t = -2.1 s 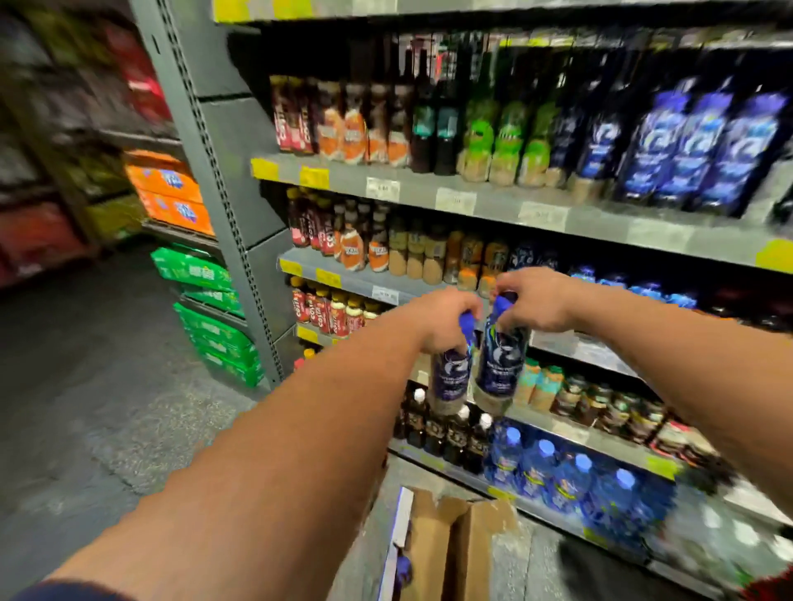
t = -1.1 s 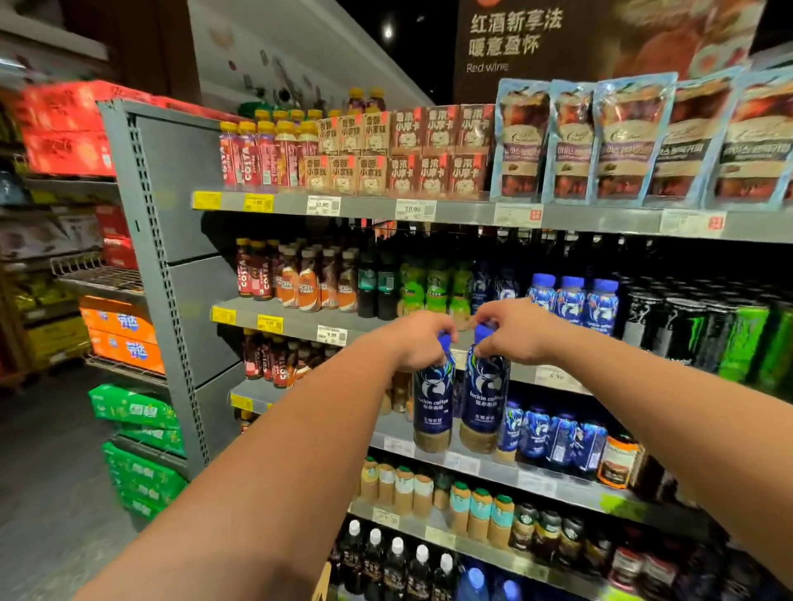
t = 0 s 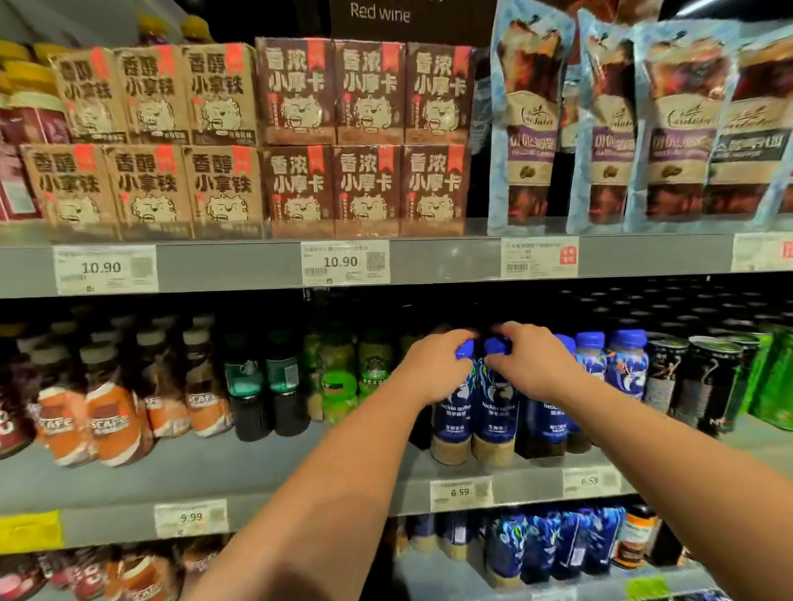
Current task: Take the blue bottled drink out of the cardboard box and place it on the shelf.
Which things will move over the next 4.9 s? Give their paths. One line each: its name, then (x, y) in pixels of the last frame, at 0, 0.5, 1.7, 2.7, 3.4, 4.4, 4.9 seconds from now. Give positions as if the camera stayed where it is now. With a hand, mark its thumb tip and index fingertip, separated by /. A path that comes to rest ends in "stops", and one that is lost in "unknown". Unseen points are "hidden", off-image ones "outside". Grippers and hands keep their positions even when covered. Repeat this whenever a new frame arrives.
blue Luckin coffee bottle: (454, 406) (455, 393) (447, 383) (445, 375) stops
blue Luckin coffee bottle: (497, 406) (496, 393) (495, 393) (488, 378) stops
left hand: (468, 361)/(474, 332) (479, 439)/(444, 404) (446, 421)/(441, 437) (442, 464)/(439, 445) outside outside outside
right hand: (489, 356)/(488, 328) (481, 440)/(512, 435) (487, 440)/(510, 442) (498, 472)/(507, 465) outside outside outside

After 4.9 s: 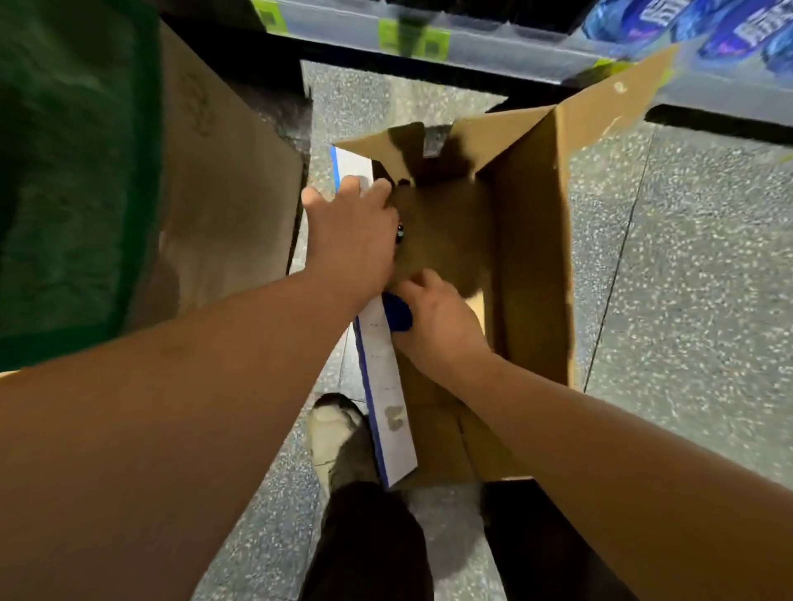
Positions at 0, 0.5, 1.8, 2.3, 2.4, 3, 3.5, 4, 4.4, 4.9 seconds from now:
blue Luckin coffee bottle: (396, 311) (422, 301) hidden hidden hidden hidden hidden hidden hidden hidden
left hand: (386, 238)/(386, 209) (412, 247)/(409, 223) unknown
right hand: (396, 325)/(388, 289) (423, 310)/(431, 283) unknown

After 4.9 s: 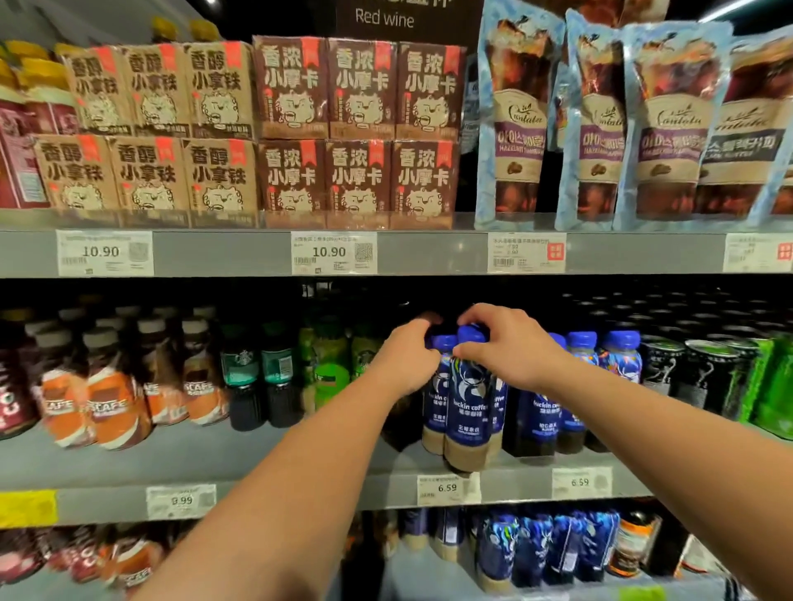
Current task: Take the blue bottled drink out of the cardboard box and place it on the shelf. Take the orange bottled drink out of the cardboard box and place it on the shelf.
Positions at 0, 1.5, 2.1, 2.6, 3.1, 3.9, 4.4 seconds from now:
blue Luckin coffee bottle: (439, 397) (421, 380) stops
left hand: (437, 352)/(442, 322) (467, 435)/(456, 418) (455, 437)/(441, 417) (427, 434)/(421, 433) (399, 591)/(385, 565) outside outside
right hand: (453, 345)/(456, 321) (473, 451)/(471, 438) (471, 444)/(477, 450) (485, 428)/(487, 430) (471, 574)/(476, 543) outside outside

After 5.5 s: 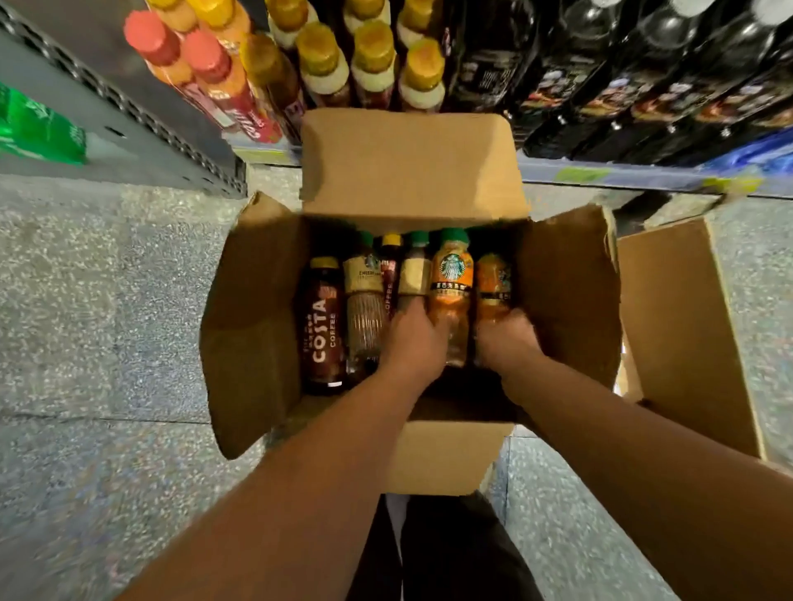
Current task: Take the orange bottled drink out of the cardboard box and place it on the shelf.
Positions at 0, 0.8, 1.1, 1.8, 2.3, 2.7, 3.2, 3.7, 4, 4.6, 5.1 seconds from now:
orange Starbucks bottle: (451, 295) (442, 301) (432, 305) hidden hidden hidden hidden hidden hidden hidden hidden
orange Starbucks bottle: (493, 297) (483, 320) (484, 324) hidden hidden hidden hidden hidden hidden hidden hidden
left hand: (452, 310)/(437, 301) (444, 310)/(431, 305) (434, 324)/(423, 310) unknown
right hand: (474, 327)/(490, 320) (457, 344)/(478, 323) (451, 361)/(466, 334) unknown

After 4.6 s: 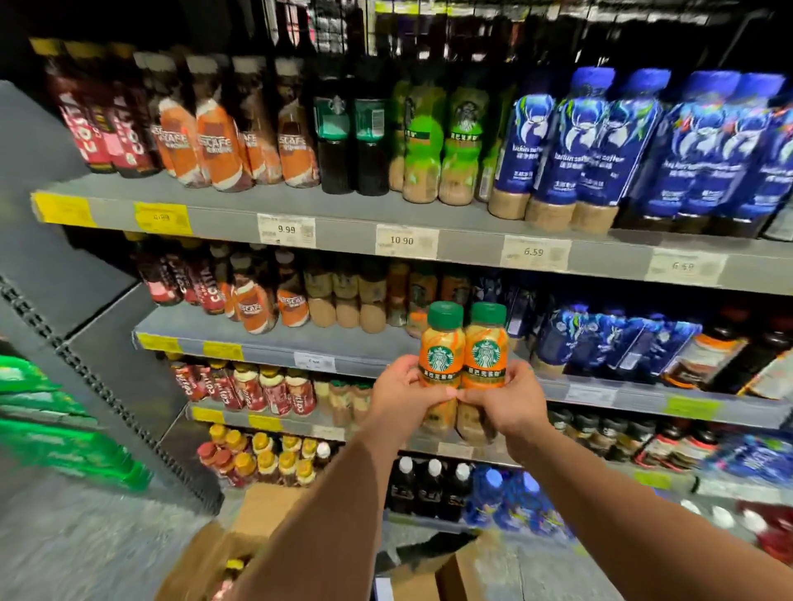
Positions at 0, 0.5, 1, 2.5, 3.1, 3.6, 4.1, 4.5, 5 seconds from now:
orange Starbucks bottle: (441, 366) (439, 315) (426, 318) stops
orange Starbucks bottle: (483, 368) (474, 316) (458, 320) stops
left hand: (455, 395)/(438, 367) (450, 331)/(435, 306) (433, 333)/(425, 310) (256, 559)/(267, 523) outside outside outside outside (258, 599)/outside
right hand: (451, 393)/(487, 375) (451, 333)/(478, 315) (437, 336)/(461, 320) (324, 556)/(343, 536) outside outside outside outside outside

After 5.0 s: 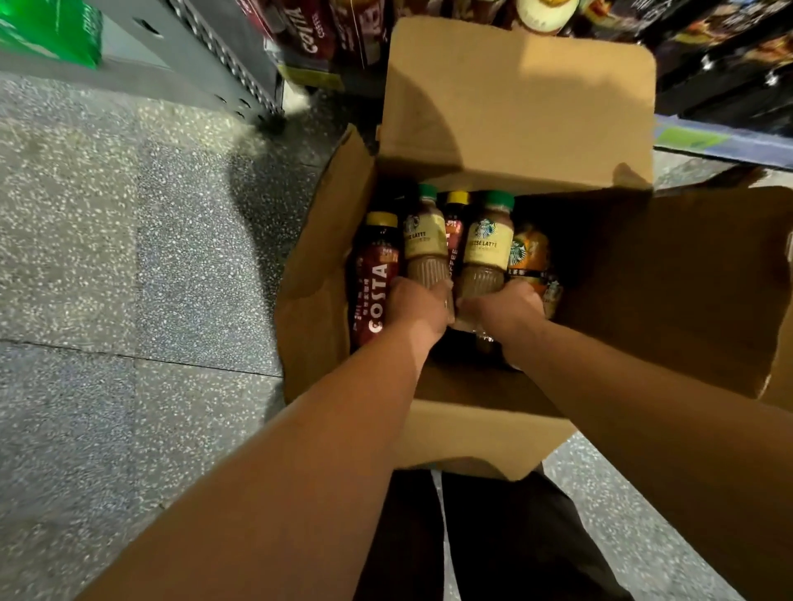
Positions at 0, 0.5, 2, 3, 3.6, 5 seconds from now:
beige Starbucks latte bottle: (426, 252) (441, 265) hidden hidden hidden hidden
beige Starbucks latte bottle: (487, 257) (489, 280) hidden hidden hidden hidden
left hand: (449, 275)/(417, 284) (459, 313)/(420, 290) unknown
right hand: (457, 297)/(500, 292) (464, 338)/(466, 313) unknown

